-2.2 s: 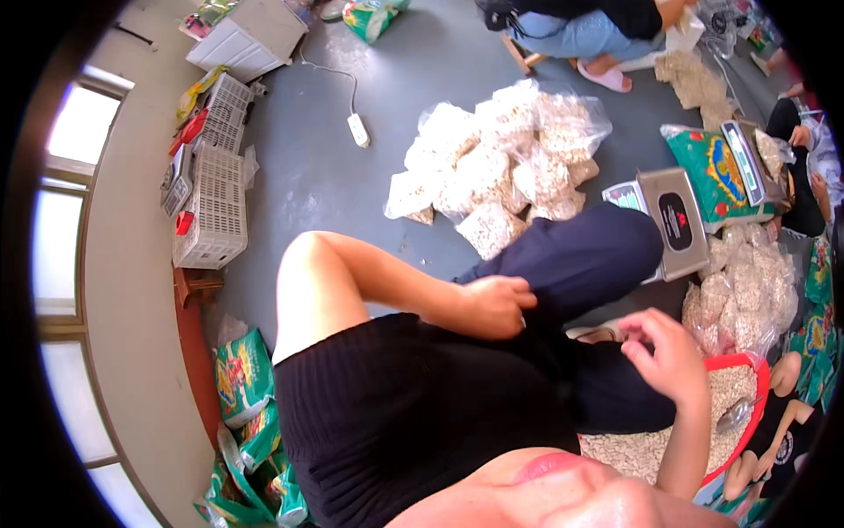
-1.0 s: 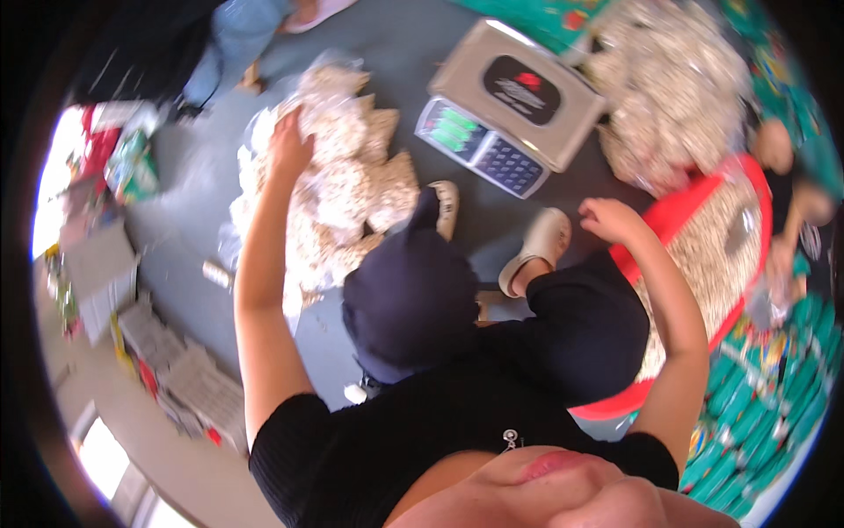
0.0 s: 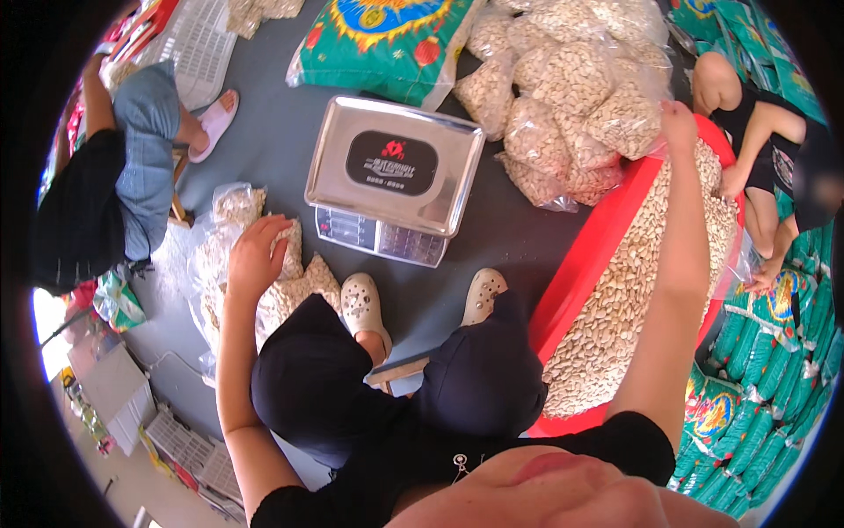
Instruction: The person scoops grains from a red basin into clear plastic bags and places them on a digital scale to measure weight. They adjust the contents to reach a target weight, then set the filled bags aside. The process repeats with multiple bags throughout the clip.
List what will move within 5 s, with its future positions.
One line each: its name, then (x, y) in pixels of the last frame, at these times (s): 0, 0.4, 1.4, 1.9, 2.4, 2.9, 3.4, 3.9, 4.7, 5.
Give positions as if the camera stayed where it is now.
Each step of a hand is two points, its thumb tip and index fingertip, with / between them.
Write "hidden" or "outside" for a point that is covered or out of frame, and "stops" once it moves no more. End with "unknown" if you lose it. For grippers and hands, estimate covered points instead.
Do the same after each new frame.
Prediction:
digital scale: (392, 178) (392, 178) (389, 192) (362, 209) (360, 235) stops
clear bag of seeds: (622, 121) (546, 106) (365, 181) (365, 181) (371, 190) (346, 189) (336, 228) (332, 221) (328, 230) (314, 244)
left hand: (281, 240)/(286, 223) (302, 210)/(291, 180) (355, 241)/(349, 221) (299, 226)/(300, 214) (361, 172)/(370, 163) (297, 188)/(306, 179) (312, 208)/(327, 195) (318, 173)/(292, 165) (308, 174)/(293, 152) (222, 196)/(220, 171)
right hand: (661, 98)/(666, 103) (614, 53)/(611, 53) (497, 169)/(468, 178) (421, 125)/(432, 121) (399, 130)/(412, 127) (422, 116)/(419, 107) (399, 154)/(398, 129) (360, 164)/(363, 157) (379, 134)/(380, 123) (361, 157)/(364, 168)

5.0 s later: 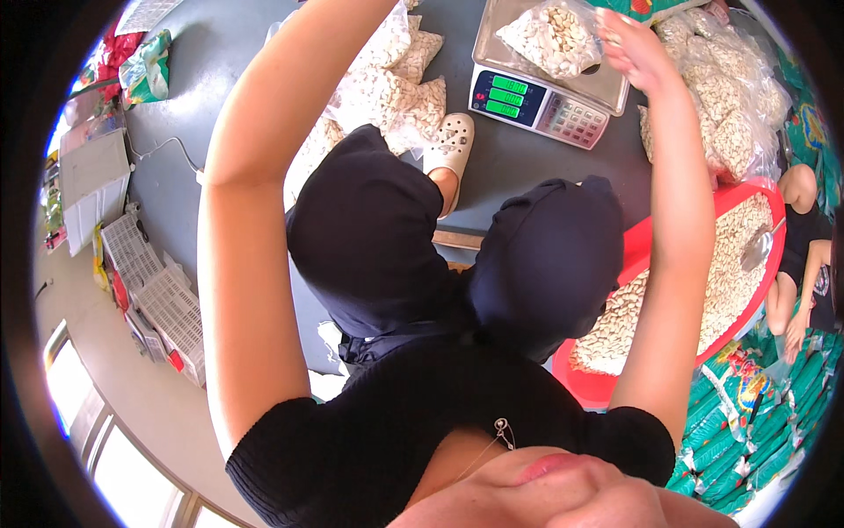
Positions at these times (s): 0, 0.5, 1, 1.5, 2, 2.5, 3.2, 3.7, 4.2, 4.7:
right hand: (605, 19)/(593, 27) (738, 297)/(737, 294) (574, 37)/(567, 32) (552, 13)/(559, 19) (585, 9)/(579, 22) (718, 142)/(708, 132) (608, 43)/(605, 39) (542, 15)/(547, 20) outside outside

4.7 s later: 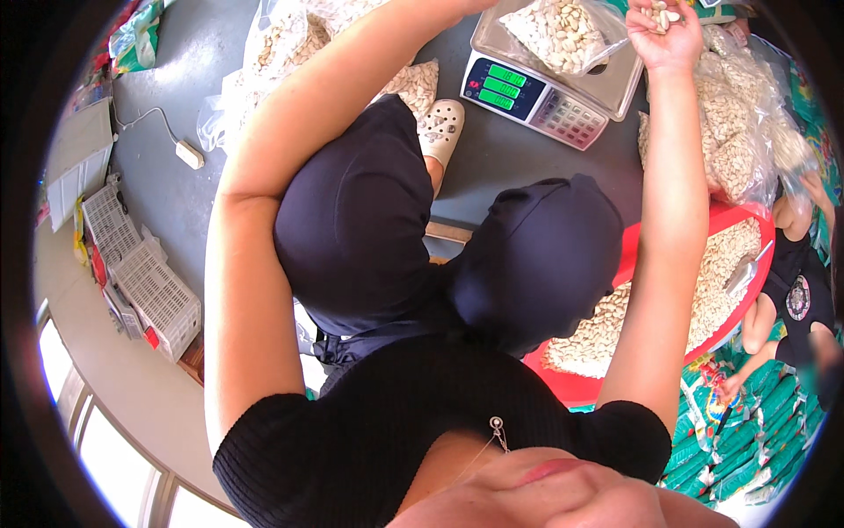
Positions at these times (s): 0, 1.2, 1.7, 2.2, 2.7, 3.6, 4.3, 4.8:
clear bag of seeds: (558, 34) (558, 34) (558, 34) (558, 34) (574, 31) (580, 36) outside outside
clear bag of seeds: hidden hidden hidden hidden hidden (743, 165) (625, 1) (623, 5)
handful of pale seeds: (661, 17) (732, 145) (718, 139) (704, 134) hidden hidden hidden hidden
left hand: outside outside outside outside (544, 2)/outside (579, 7)/(549, 5) outside outside
right hand: outside (743, 123)/(731, 126) (638, 32)/(632, 31) (708, 101)/(694, 89) (729, 283)/(749, 280) (769, 177)/(767, 171) (613, 21)/(613, 29) (669, 31)/(667, 37)

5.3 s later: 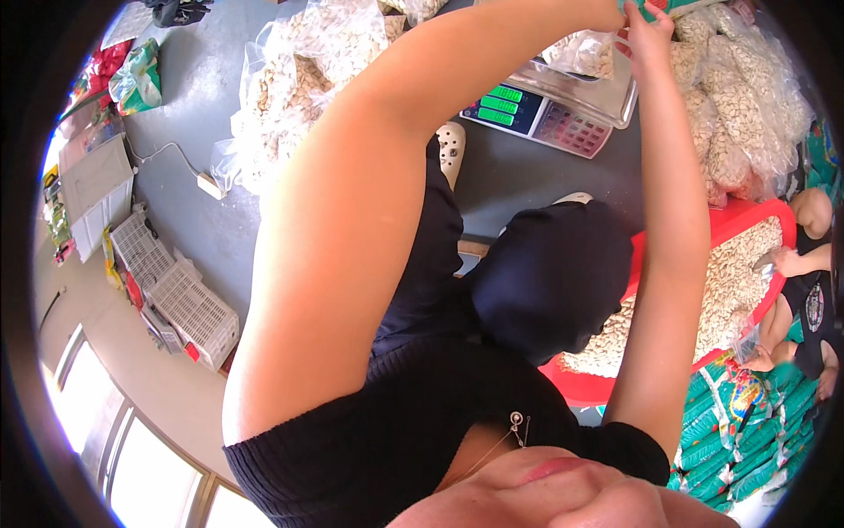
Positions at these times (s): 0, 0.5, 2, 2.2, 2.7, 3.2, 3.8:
clear bag of seeds: (580, 48) (605, 45) outside (401, 2) (401, 2) (401, 2) hidden
clear bag of seeds: hidden hidden (687, 59) (594, 40) (550, 52) (543, 27) (537, 37)
left hand: (614, 15)/(614, 11) (584, 23)/(592, 13) outside outside (562, 26)/(549, 8) outside outside
right hand: outside/(638, 3) (661, 62)/(678, 70) (741, 72)/(738, 68) (640, 40)/(636, 44) (594, 44)/(594, 59) (619, 59)/(622, 72) (625, 27)/(625, 14)

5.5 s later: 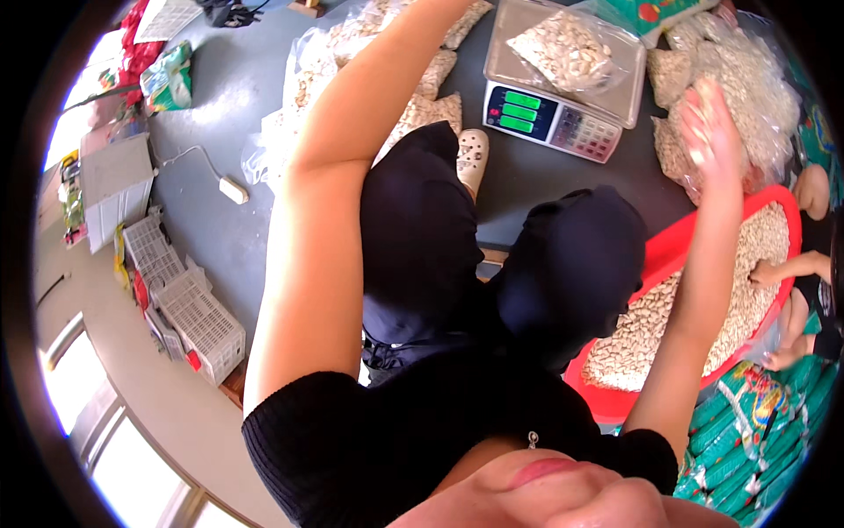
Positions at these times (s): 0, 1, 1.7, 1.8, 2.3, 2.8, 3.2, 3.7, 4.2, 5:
left hand: outside outside outside outside outside (518, 0)/(515, 5) (525, 4)/(520, 7) outside/(524, 3) (523, 1)/(522, 5) (607, 76)/(590, 43)
right hand: (716, 92)/(702, 90) (575, 38)/(574, 28) (605, 18)/(606, 17) (635, 32)/(631, 33) (778, 293)/(772, 291) (721, 152)/(722, 142) (579, 44)/(576, 45) (644, 32)/(640, 28) (659, 44)/(650, 41) (750, 233)/(756, 226)

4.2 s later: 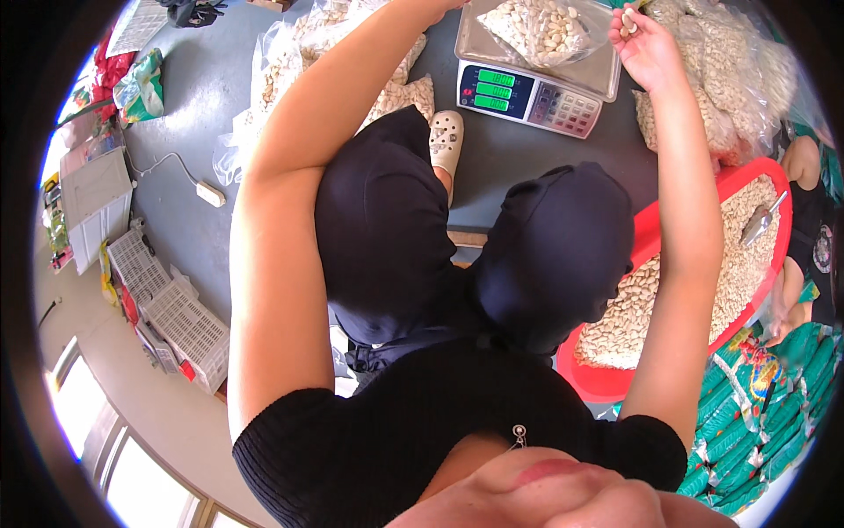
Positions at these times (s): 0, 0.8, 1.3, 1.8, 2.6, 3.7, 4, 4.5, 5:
clear bag of seeds: (537, 30) (548, 32) (549, 26) (543, 29) outside outside outside hidden hidden
clear bag of seeds: hidden (745, 107) (721, 94) (722, 94) (635, 4) (562, 7) (563, 5) (556, 18) (548, 16)
left hand: outside (583, 50)/(563, 17) outside outside outside (575, 36)/(562, 15) outside outside outside
right hand: (636, 16)/(627, 13) (738, 204)/(743, 197) (751, 94)/(757, 110) (731, 96)/(722, 98) (680, 10)/(665, 21) (588, 40)/(587, 58) (624, 14)/(617, 23) (633, 12)/(634, 8) outside/(579, 7)

